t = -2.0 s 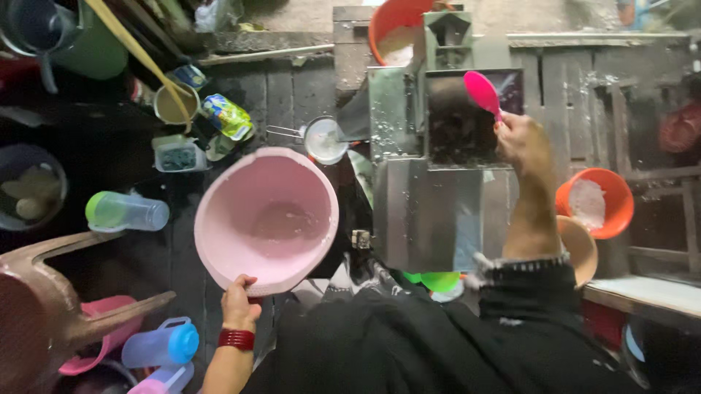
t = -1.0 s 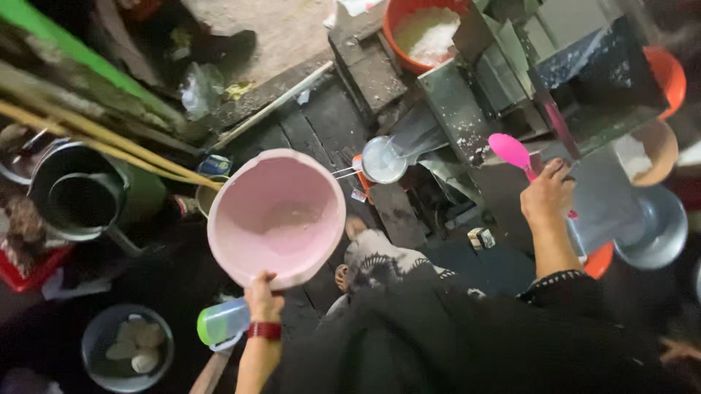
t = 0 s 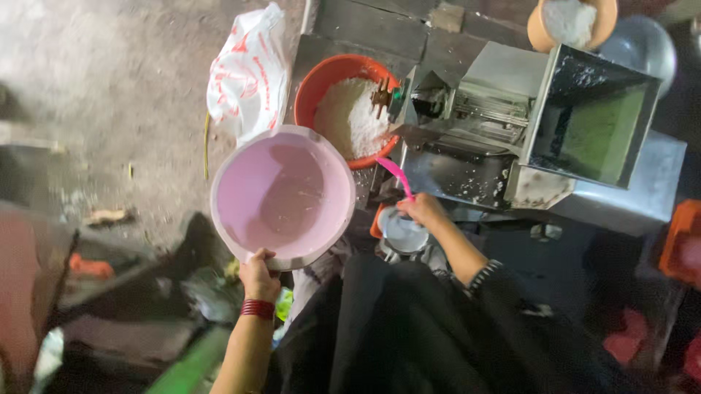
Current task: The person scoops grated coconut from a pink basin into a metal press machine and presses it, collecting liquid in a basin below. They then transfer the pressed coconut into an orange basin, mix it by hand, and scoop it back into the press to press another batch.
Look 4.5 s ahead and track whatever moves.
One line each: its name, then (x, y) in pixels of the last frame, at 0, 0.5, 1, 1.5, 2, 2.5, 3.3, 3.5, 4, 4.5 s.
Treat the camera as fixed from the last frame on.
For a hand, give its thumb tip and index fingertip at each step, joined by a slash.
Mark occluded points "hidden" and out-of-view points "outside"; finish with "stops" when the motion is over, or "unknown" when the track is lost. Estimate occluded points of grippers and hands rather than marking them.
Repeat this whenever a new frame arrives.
pink plastic basin: (283, 197) (233, 118) (239, 127) (219, 71) (345, 78) (341, 118) (309, 130) stops
pink plastic spoon: (401, 178) (377, 162) (390, 180) (379, 172) (383, 192) (400, 289) outside outside outside outside
large orange basin of grated coconut: (348, 112) (348, 112) (348, 112) (344, 116) (335, 151) (349, 241) (406, 385) outside outside outside
left hand: (270, 249)/(256, 240) (222, 174)/(203, 164) (233, 186)/(214, 178) (222, 142)/(183, 125) (291, 92)/(305, 55) (315, 142)/(287, 131) (367, 287)/(367, 297) (340, 332)/(337, 334) (319, 380)/(316, 379) (327, 383)/(325, 382)
right hand: (397, 204)/(400, 203) (359, 158)/(364, 157) (371, 180)/(371, 177) (368, 163)/(369, 167) (354, 190)/(364, 192) (376, 288)/(381, 287) outside/(352, 391) outside outside outside

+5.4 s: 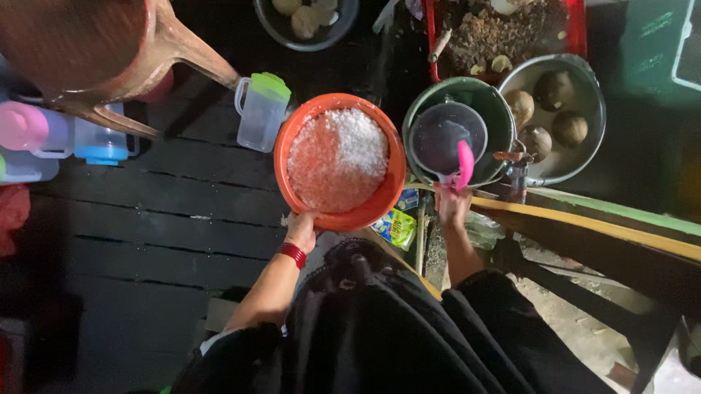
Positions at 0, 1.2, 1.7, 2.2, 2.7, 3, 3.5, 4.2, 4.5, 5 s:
pink plastic spoon: (463, 175) (464, 111) (272, 63) outside outside outside outside outside outside outside
large orange basin of grated coconut: (340, 162) (285, 191) (153, 384) outside outside outside outside outside outside outside
gray water dipper: (448, 139) (443, 88) hidden hidden hidden hidden hidden hidden hidden hidden
left hand: (321, 206)/(314, 193) (299, 248)/(303, 247) outside outside outside outside outside outside outside outside
right hand: (439, 181)/(440, 180) (431, 116)/(437, 114) (269, 75)/(270, 73) outside outside outside outside outside outside outside

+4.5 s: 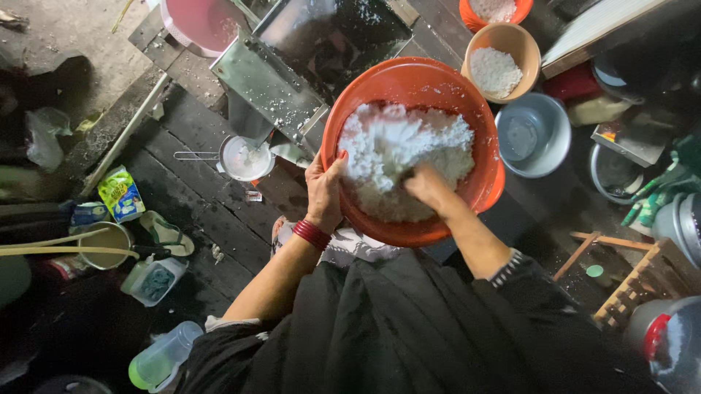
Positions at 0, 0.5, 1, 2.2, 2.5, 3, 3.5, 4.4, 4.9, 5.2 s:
pink plastic spoon: (407, 173) (430, 149) (362, 7) (422, 120) (399, 22) (408, 55) (387, 31) outside (413, 88) (390, 133)
large orange basin of grated coconut: (410, 151) (406, 151) (397, 148) (395, 135) (397, 134) (393, 132) (397, 133) (390, 130) (395, 125) (392, 131)
left hand: (344, 156)/(341, 139) (339, 160)/(337, 145) (334, 154)/(333, 138) (332, 148)/(327, 133) (328, 143)/(323, 127) (327, 144)/(322, 128) (329, 149)/(324, 135) (326, 146)/(319, 127) (329, 144)/(322, 123) (323, 141)/(319, 125)
right hand: (406, 183)/(413, 179) (437, 159)/(430, 156) (399, 39)/(376, 3) (434, 123)/(420, 126) (417, 28)/(401, 28) (433, 52)/(420, 55) (392, 166)/(390, 162) (382, 6)/outside (423, 97)/(427, 97) (385, 134)/(377, 133)

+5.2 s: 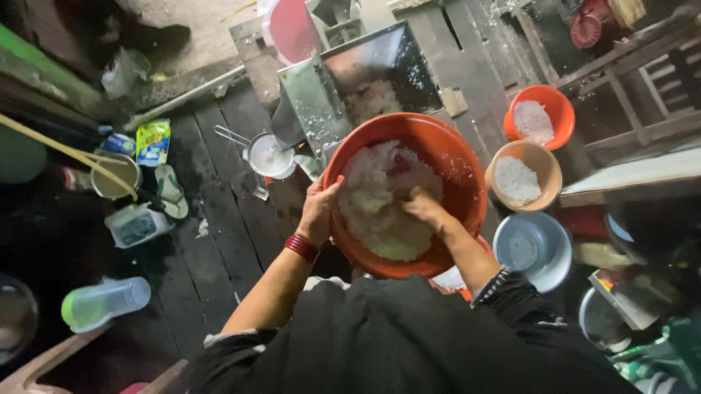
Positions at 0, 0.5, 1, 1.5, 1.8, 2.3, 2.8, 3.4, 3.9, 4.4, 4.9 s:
pink plastic spoon: (403, 197) (428, 167) (403, 60) (433, 225) (430, 212) (424, 188) (402, 58) (395, 190) (415, 169) (405, 56) (445, 136)
large orange basin of grated coconut: (404, 195) (402, 190) (404, 188) (406, 188) (408, 187) (406, 185) (404, 184) (411, 180) stops
left hand: (342, 177)/(345, 163) (337, 175)/(343, 162) (340, 173)/(344, 160) (343, 177)/(344, 162) (349, 185)/(348, 170) (344, 185)/(343, 170) (342, 182)/(343, 167) (349, 162)/(353, 149) (342, 163)/(345, 151) stops
right hand: (398, 196)/(392, 193) (441, 171)/(430, 167) (423, 85)/(410, 53) (437, 230)/(442, 227) (383, 209)/(382, 186) (428, 193)/(422, 190) (427, 84)/(414, 53) (395, 197)/(400, 195) (419, 173)/(411, 168) (436, 77)/(420, 61) (455, 141)/(449, 139)

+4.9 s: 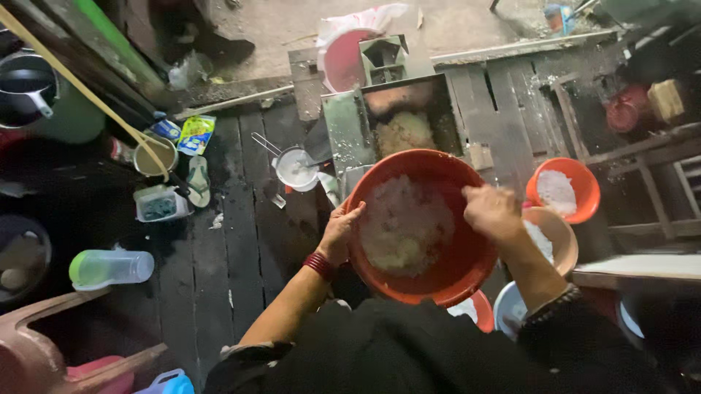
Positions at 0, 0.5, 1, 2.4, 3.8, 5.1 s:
pink plastic spoon: (464, 195) (454, 211) (444, 228) (419, 118) (436, 129) (416, 141)
left hand: (363, 203)/(370, 190) (370, 196)/(375, 184) (365, 201)/(371, 195) (353, 221)/(357, 206) (356, 214)/(360, 199) (360, 211)/(364, 200)
right hand: (473, 203)/(468, 199) (395, 241)/(396, 236) (445, 232)/(442, 230) (419, 124)/(424, 131) (446, 147)/(448, 139) (425, 144)/(423, 143)

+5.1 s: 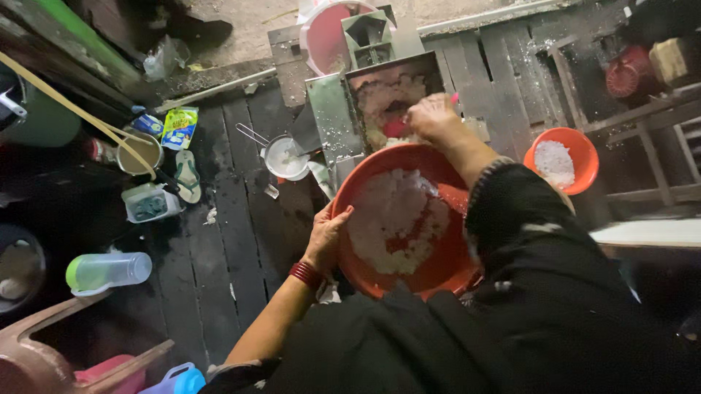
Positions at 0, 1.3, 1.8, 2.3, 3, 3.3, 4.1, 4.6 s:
pink plastic spoon: (407, 124) (408, 209) (414, 198) (431, 253) (432, 225) (461, 185) (435, 200) (426, 243)
right hand: (417, 127)/(415, 126) (442, 209)/(438, 203) (438, 217)/(425, 204) (442, 267)/(450, 271) (435, 229)/(433, 236) (466, 189)/(459, 195) (426, 212)/(426, 206) (440, 242)/(437, 239)

